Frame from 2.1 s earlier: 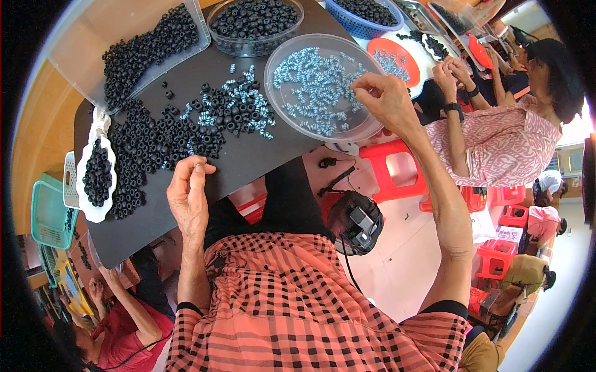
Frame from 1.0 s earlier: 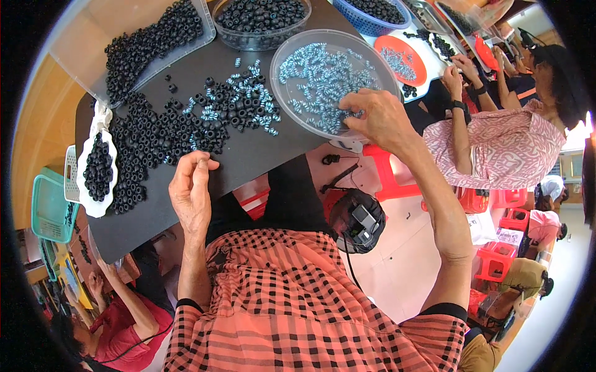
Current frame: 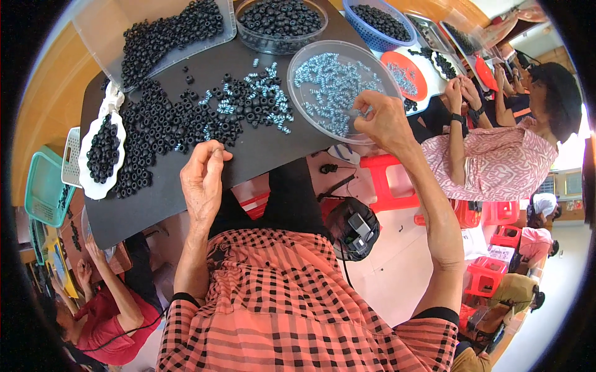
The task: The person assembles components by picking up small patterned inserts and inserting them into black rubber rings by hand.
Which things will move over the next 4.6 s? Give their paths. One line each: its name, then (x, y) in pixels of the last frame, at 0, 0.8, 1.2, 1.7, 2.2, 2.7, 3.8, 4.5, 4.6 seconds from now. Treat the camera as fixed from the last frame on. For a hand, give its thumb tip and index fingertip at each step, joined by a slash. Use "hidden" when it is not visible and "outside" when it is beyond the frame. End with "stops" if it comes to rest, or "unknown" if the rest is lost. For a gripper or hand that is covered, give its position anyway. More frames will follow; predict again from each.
bunch of small blue springs: (359, 113) (235, 14) hidden hidden hidden hidden hidden hidden hidden
left hand: (216, 152)/(222, 149) (227, 154)/(231, 151) (227, 157)/(229, 152) (225, 151)/(228, 148) (229, 159)/(231, 156) (241, 167)/(237, 158) (239, 159)/(236, 152) (248, 165)/(243, 153) (247, 164)/(242, 153)
right hand: (362, 119)/(360, 106) (235, 20)/(234, 7) (241, 82)/(237, 78) (253, 133)/(248, 128) (266, 10)/(263, 4) (264, 15)/(261, 11) (218, 63)/(219, 60) (225, 52)/(220, 47) (223, 32)/(219, 27)

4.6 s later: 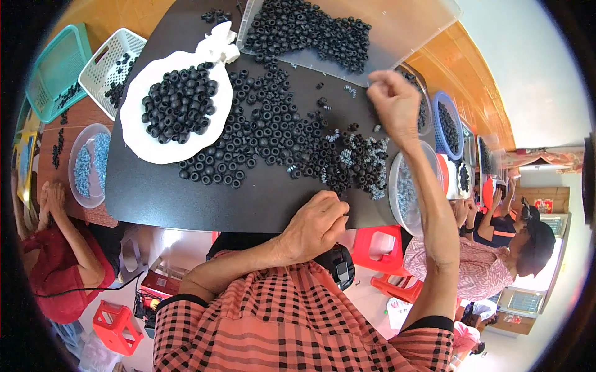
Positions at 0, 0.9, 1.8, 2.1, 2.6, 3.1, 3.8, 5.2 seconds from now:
left hand: (342, 219)/(345, 210) (339, 212)/(341, 206) (340, 212)/(343, 206) (339, 213)/(341, 206) (337, 213)/(341, 205) (337, 211)/(341, 205) (338, 205)/(341, 199) (314, 202)/(317, 197)
right hand: (375, 88)/(374, 80) (369, 94)/(367, 85) (359, 106)/(357, 100) (350, 92)/(345, 83) (394, 66)/(392, 57) (368, 105)/(366, 96) (347, 172)/(348, 164) (332, 110)/(333, 104)

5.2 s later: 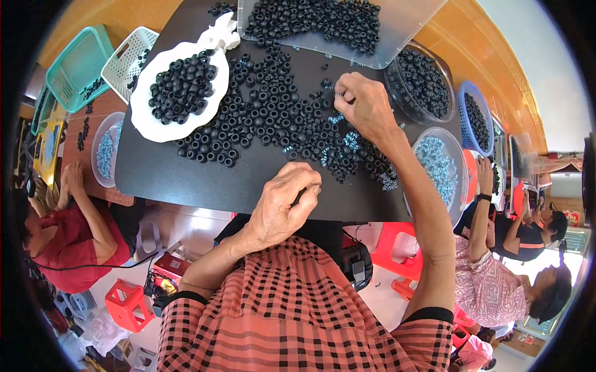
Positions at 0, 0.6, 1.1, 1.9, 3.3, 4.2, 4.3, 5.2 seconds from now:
left hand: (314, 190)/(317, 186) (314, 185)/(317, 182) (313, 189)/(315, 182) (316, 193)/(318, 186) (309, 160)/(319, 144) (312, 176)/(319, 169) (308, 173)/(317, 161) (304, 166)/(308, 160)
right hand: (340, 97)/(340, 90) (350, 102)/(348, 90) (361, 94)/(357, 86) (337, 76)/(332, 67) (323, 166)/(315, 153) (326, 80)/(319, 70) (329, 83)/(322, 72) (311, 171)/(315, 160)

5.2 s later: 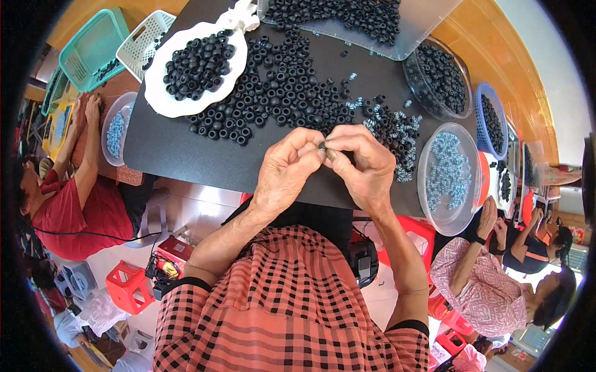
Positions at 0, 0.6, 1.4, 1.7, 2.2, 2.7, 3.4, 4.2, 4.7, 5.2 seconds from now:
black rubber ring: (322, 146) (330, 157) (325, 148) (327, 149) (328, 154) (324, 147) stops
left hand: (318, 152)/(322, 147) (326, 165)/(331, 154) (322, 152)/(327, 143) (322, 155)/(328, 146) (324, 159)/(330, 150) (323, 153)/(326, 145) (320, 154)/(326, 150) (320, 152)/(326, 150) stops
right hand: (325, 158)/(330, 146) (338, 82)/(336, 72) (339, 145)/(332, 138) (342, 150)/(337, 141) (341, 156)/(336, 149) (331, 155)/(332, 138) (327, 163)/(327, 130) (325, 156)/(329, 133) (325, 155)/(328, 132) (327, 152)/(334, 135)

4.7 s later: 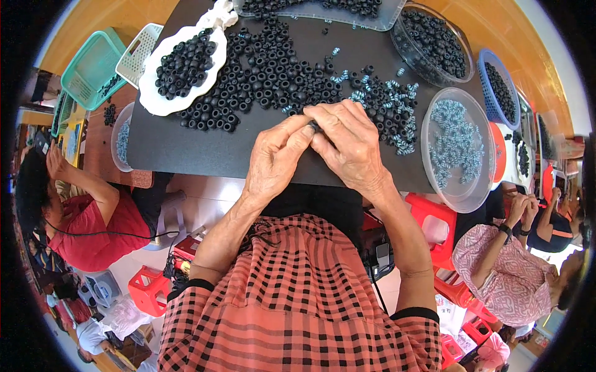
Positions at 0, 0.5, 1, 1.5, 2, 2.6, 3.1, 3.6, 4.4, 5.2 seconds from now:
black rubber ring: (314, 126) (314, 124) (316, 123) (310, 127) (361, 109) hidden hidden hidden hidden hidden
black rubber ring: hidden hidden hidden hidden hidden hidden hidden (285, 49) (321, 113) (327, 115)
left hand: (308, 130)/(315, 122) (306, 128)/(314, 125) (310, 128)/(317, 121) (303, 130)/(309, 119) (284, 125)/(309, 135) (322, 149)/(328, 148) (328, 156)/(334, 153) (314, 139)/(323, 136) (320, 113)/(326, 109) (317, 117)/(331, 111)
right hand: (314, 135)/(311, 109) (315, 131)/(316, 111) (315, 133)/(315, 110) (316, 135)/(317, 114) (356, 119)/(362, 102) (333, 21)/(323, 10) (256, 36)/(248, 30) (289, 56)/(283, 47) (332, 116)/(331, 103) (333, 121)/(338, 111)

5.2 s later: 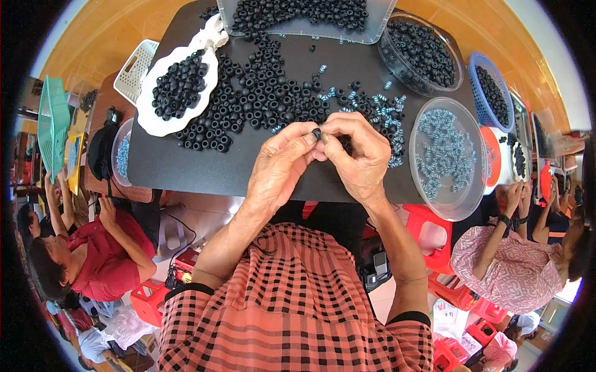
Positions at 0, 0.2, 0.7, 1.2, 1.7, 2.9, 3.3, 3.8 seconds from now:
black rubber ring: (317, 134) (317, 134) (314, 137) (311, 150) (314, 149) stops
left hand: (307, 136)/(320, 129) (307, 138)/(318, 129) (309, 141)/(319, 133) (305, 150)/(316, 148) (307, 153)/(319, 147) (302, 144)/(313, 139) (303, 147)/(317, 142) (307, 149)/(314, 143)
right hand: (322, 139)/(326, 130) (327, 134)/(326, 125) (320, 145)/(321, 132) (333, 75)/(327, 65) (321, 56)/(315, 50) (320, 144)/(315, 138) (321, 148)/(315, 131) (315, 157)/(309, 128)

